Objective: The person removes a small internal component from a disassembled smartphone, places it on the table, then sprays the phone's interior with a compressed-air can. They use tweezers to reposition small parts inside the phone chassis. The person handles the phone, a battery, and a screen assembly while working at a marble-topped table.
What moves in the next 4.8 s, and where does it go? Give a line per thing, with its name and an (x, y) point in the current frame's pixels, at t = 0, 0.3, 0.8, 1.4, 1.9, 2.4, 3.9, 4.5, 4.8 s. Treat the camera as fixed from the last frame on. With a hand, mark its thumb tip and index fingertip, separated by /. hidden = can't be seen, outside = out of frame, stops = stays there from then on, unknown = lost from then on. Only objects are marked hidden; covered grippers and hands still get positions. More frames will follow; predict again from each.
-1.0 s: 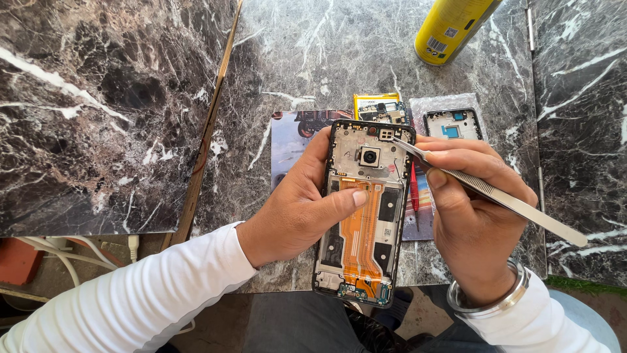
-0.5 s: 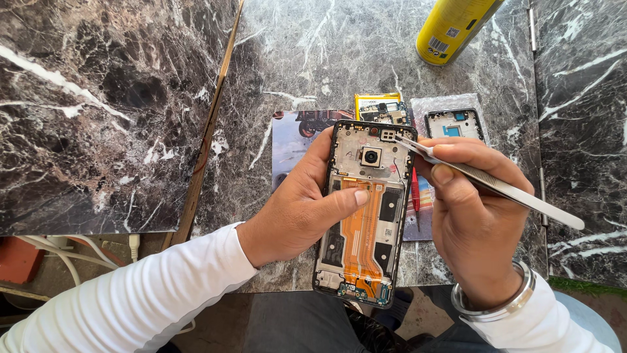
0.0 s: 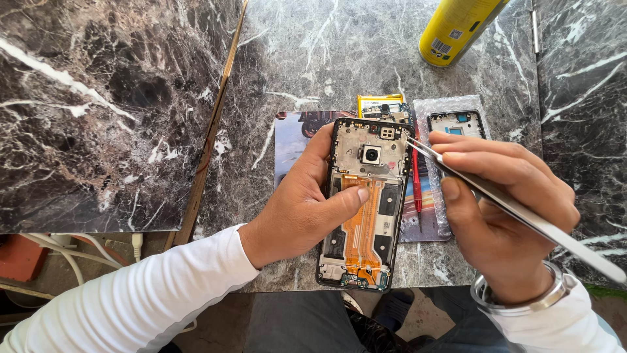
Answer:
open smartphone chassis with orange flex cable: (365, 204) (366, 206) (367, 206) (365, 207) (364, 210) (364, 212) (359, 209) (361, 213) (345, 183)
metal tweezers: (514, 209) (500, 205) (500, 205) (500, 206) (483, 218) (485, 220) (512, 197) (531, 194) (551, 140)
small square phone component: (387, 133) (387, 133) (387, 133) (392, 140) (391, 140) (392, 143) (394, 149) (416, 139) (398, 172)
left hand: (361, 192)/(368, 130) (364, 194)/(370, 131) (365, 193)/(370, 133) (362, 195)/(371, 136) (364, 195)/(371, 136) (363, 197)/(372, 134) (361, 201)/(373, 136) (367, 203)/(381, 143) (343, 174)/(352, 128)
right hand: (441, 170)/(452, 150) (428, 172)/(437, 151) (430, 172)/(435, 148) (432, 173)/(434, 152) (423, 183)/(422, 163) (426, 185)/(423, 166) (448, 175)/(437, 160) (474, 176)/(470, 152) (514, 133)/(488, 115)

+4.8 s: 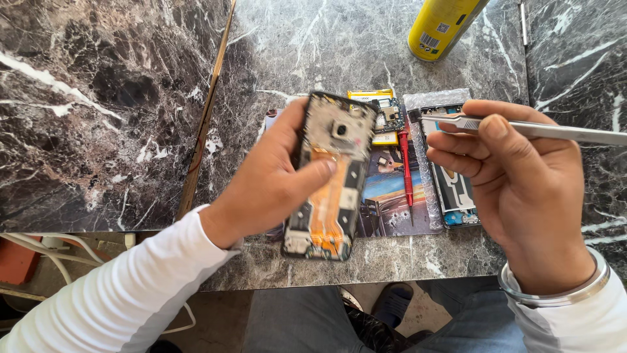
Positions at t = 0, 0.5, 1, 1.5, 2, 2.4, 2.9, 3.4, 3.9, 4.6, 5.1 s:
open smartphone chassis with orange flex cable: (330, 176) (285, 152) (293, 166) (296, 170) stops
metal tweezers: (529, 128) (517, 126) (511, 128) (433, 176) (402, 182) (404, 180) (402, 181) (410, 179) (408, 186) (424, 183) (434, 178)
small square phone component: (385, 163) (385, 163) (385, 163) (385, 163) hidden hidden hidden (382, 176) (369, 181) (368, 183) (371, 188)
left hand: (329, 168)/(337, 122) (290, 132)/(272, 50) (295, 144)/(276, 84) (299, 152)/(279, 93) (299, 151)/(286, 90) (301, 154)/(294, 95) (304, 156)/(302, 97) (344, 182)/(343, 164) (353, 198)/(347, 180) (359, 196)/(356, 186) (362, 200)/(360, 191)
right hand: (494, 122)/(468, 105) (503, 117)/(467, 110) (493, 121)/(460, 113) (404, 167)/(398, 155) (388, 182)/(382, 169) (388, 182)/(381, 169) (387, 182)/(383, 171) (394, 190)/(389, 169) (384, 195)/(386, 178) (388, 192)/(394, 179) (394, 188)/(402, 174)

